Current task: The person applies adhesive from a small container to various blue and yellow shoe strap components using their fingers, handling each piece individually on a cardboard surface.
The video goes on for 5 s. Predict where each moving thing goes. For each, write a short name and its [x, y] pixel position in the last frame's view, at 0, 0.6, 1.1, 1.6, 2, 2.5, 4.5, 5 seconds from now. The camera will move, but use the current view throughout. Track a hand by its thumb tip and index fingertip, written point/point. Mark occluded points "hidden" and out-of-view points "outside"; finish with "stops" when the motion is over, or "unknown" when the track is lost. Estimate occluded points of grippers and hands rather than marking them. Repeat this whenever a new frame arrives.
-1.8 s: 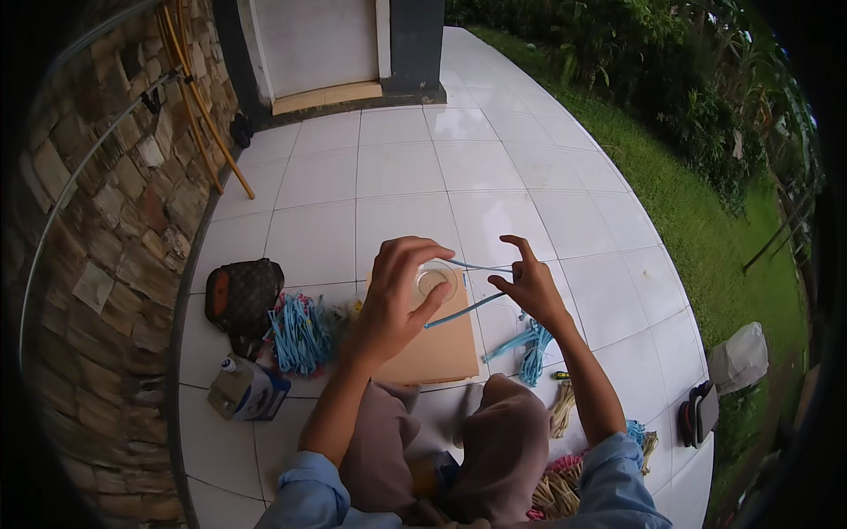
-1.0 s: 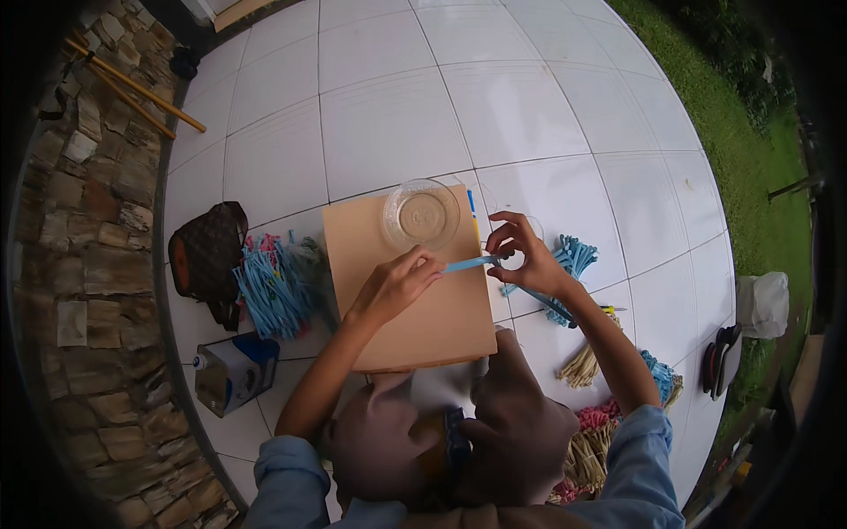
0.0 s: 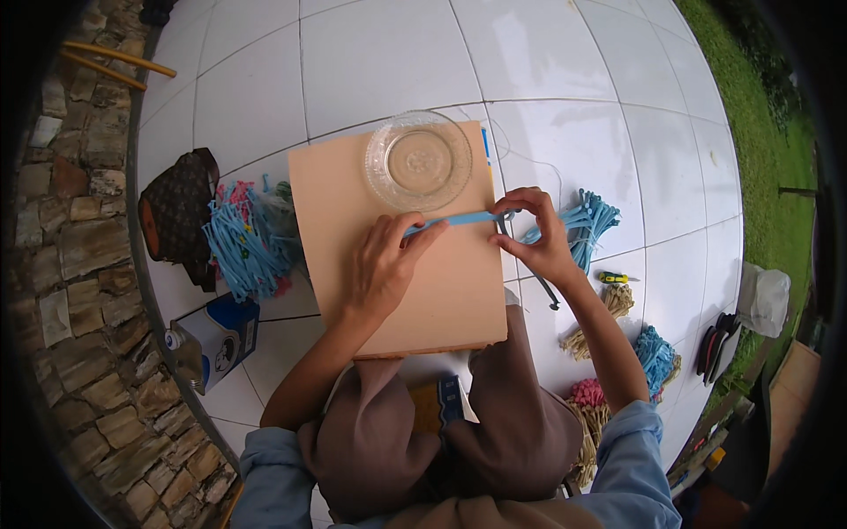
light blue sandal strap pair: [495, 217] [487, 213] [488, 213] [491, 215] [541, 241] hidden [634, 430] [525, 243]
left hand: [415, 247]/[441, 222] [416, 246]/[441, 221] [419, 245]/[443, 221] [420, 246]/[442, 222] [445, 251]/[456, 249] unknown
right hand: [492, 239]/[511, 194] [499, 247]/[478, 219] [504, 243]/[469, 214] [500, 242]/[491, 200] [538, 258]/[563, 209] unknown

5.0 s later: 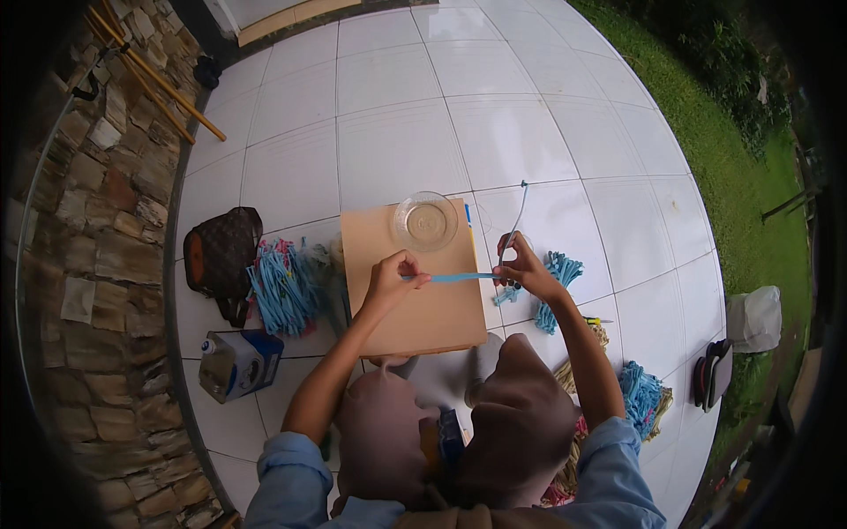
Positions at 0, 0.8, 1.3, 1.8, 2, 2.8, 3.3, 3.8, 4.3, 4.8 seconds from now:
light blue sandal strap pair: [495, 275] [475, 268] [477, 268] [476, 260] [478, 259] [468, 269] [469, 268] [477, 260] [477, 268] [538, 279]
left hand: [428, 278]/[416, 271] [431, 286]/[429, 277] [424, 287]/[441, 277] stops
right hand: [493, 269]/[502, 251] [476, 263]/[480, 244] [477, 261]/[483, 228] [479, 266]/[463, 269] [480, 270]/[462, 269] [474, 247]/[437, 225] [476, 245]/[439, 230] [484, 270]/[465, 271] [485, 266]/[489, 247] [543, 278]/[564, 258]

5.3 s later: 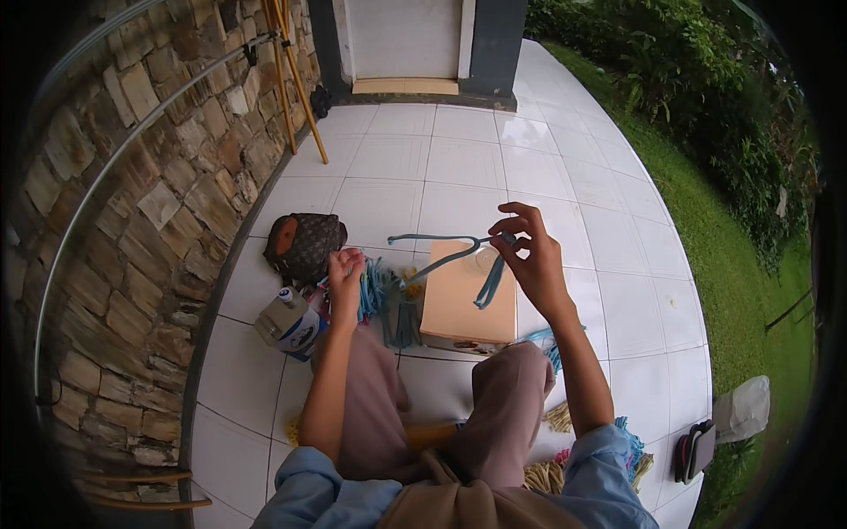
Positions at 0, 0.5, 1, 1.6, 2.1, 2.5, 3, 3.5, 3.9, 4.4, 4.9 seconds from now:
light blue sandal strap pair: [482, 245] [391, 309] [405, 322] hidden hidden hidden hidden hidden hidden hidden hidden
light blue sandal strap pair: [543, 329] [543, 329] [543, 329] [543, 329] [543, 329] [540, 335] [547, 332] [594, 282] [558, 272] [556, 296] [569, 289]
left hand: [355, 263]/[348, 257] [375, 299]/[395, 299] [394, 319]/[400, 327] [413, 231]/[418, 225] [535, 339]/[537, 336] [519, 347]/[523, 338] [538, 337]/[534, 335] [576, 285]/[583, 284] [548, 298]/[540, 278] [557, 286]/[550, 279] [574, 289]/[563, 293]
right hand: [493, 246]/[499, 212] [389, 273]/[392, 256] [408, 337]/[414, 330] [448, 269]/[438, 260] [546, 350]/[550, 344] [530, 354]/[535, 347] [545, 334]/[557, 339] [605, 296]/[628, 297] [576, 262]/[607, 262] [581, 267]/[581, 264] [585, 269]/[590, 267]

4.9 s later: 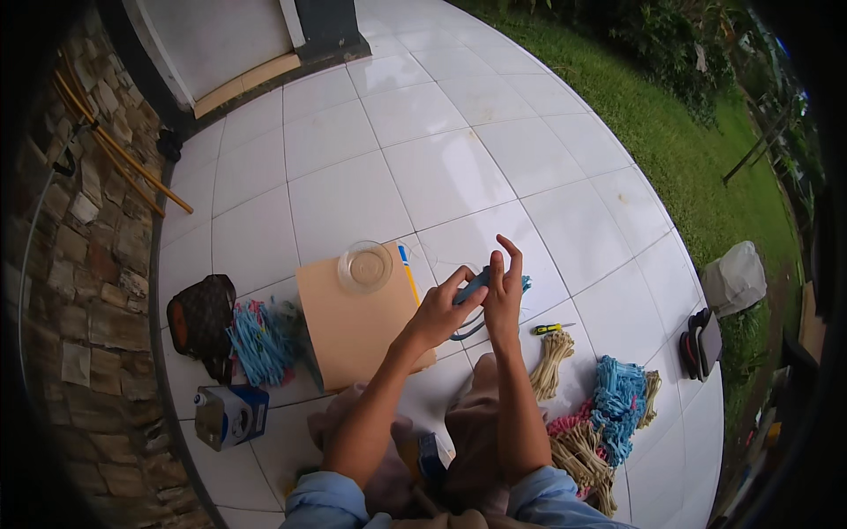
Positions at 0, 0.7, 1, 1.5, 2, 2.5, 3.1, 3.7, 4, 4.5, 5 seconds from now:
light blue sandal strap pair: [472, 291] [460, 325] [455, 287] [448, 272] [486, 264] [455, 276] [488, 272] [433, 299] [428, 308] [414, 298] [408, 294]
left hand: [480, 288]/[469, 292] [388, 238]/[408, 264] [418, 241]/[434, 262] [367, 232]/[391, 222] [371, 230]/[399, 218] [443, 255]/[441, 254] [364, 268]/[327, 260] [412, 331]/[408, 310] [378, 316]/[379, 316] [371, 318]/[378, 306] [365, 321]/[381, 302]
right hand: [488, 252]/[497, 238] [526, 257]/[553, 237] [460, 270]/[483, 237] [462, 279]/[470, 243] [485, 257]/[506, 225] [448, 282]/[466, 236] [491, 254]/[509, 228] [434, 300]/[430, 258] [432, 322]/[408, 289] [422, 300]/[420, 278] [416, 300]/[418, 283]

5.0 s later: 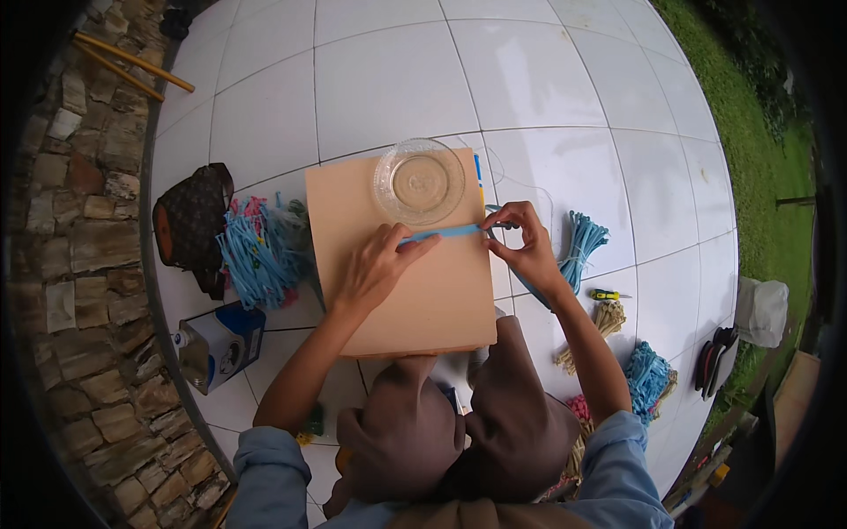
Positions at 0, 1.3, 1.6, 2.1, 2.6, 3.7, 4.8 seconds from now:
light blue sandal strap pair: [476, 229] [478, 231] [476, 231] [487, 233] [676, 292] [640, 476] [551, 263]
left hand: [409, 257]/[438, 236] [411, 254]/[442, 233] [412, 253]/[443, 232] [419, 257]/[439, 241] [453, 238]/[482, 218] [589, 420]/[588, 408] [464, 253]/[457, 248]
right hand: [487, 241]/[497, 218] [497, 255]/[463, 231] [493, 255]/[464, 232] [499, 257]/[502, 216] [690, 301]/[729, 234] unknown

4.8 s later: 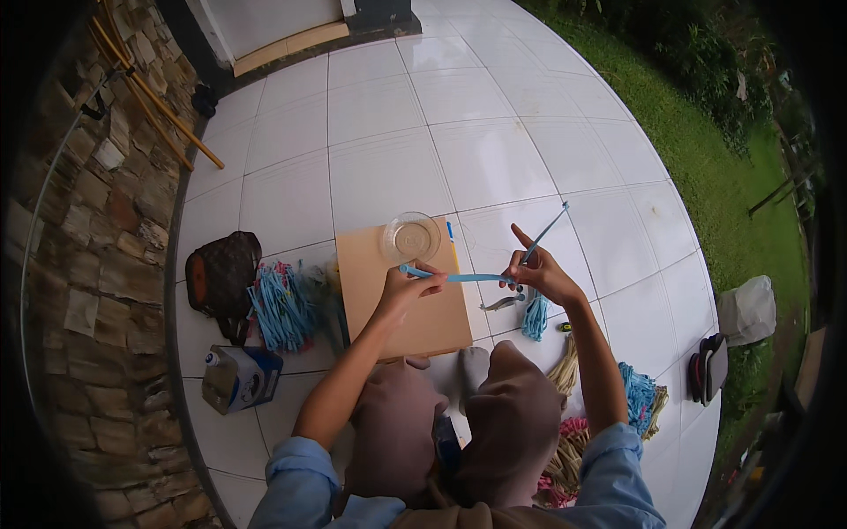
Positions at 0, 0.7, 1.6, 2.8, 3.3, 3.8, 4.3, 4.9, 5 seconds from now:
light blue sandal strap pair: [500, 278] [463, 282] [460, 281] [462, 272] [456, 281] [454, 281] [462, 275] [466, 286] [476, 291]
left hand: [442, 276]/[438, 274] [416, 290]/[410, 289] [414, 291]/[415, 286] [408, 304]/[429, 286] [411, 302]/[429, 287] [412, 301]/[430, 287] [409, 300]/[430, 288] [422, 292]/[429, 283] [438, 292]/[440, 282]
right hand: [509, 269]/[517, 230] [467, 277]/[475, 236] [462, 275]/[473, 233] [473, 281]/[448, 277] [466, 258]/[425, 243] [463, 264]/[435, 250] [468, 282]/[450, 281] [472, 291]/[485, 267] [484, 294]/[497, 270]

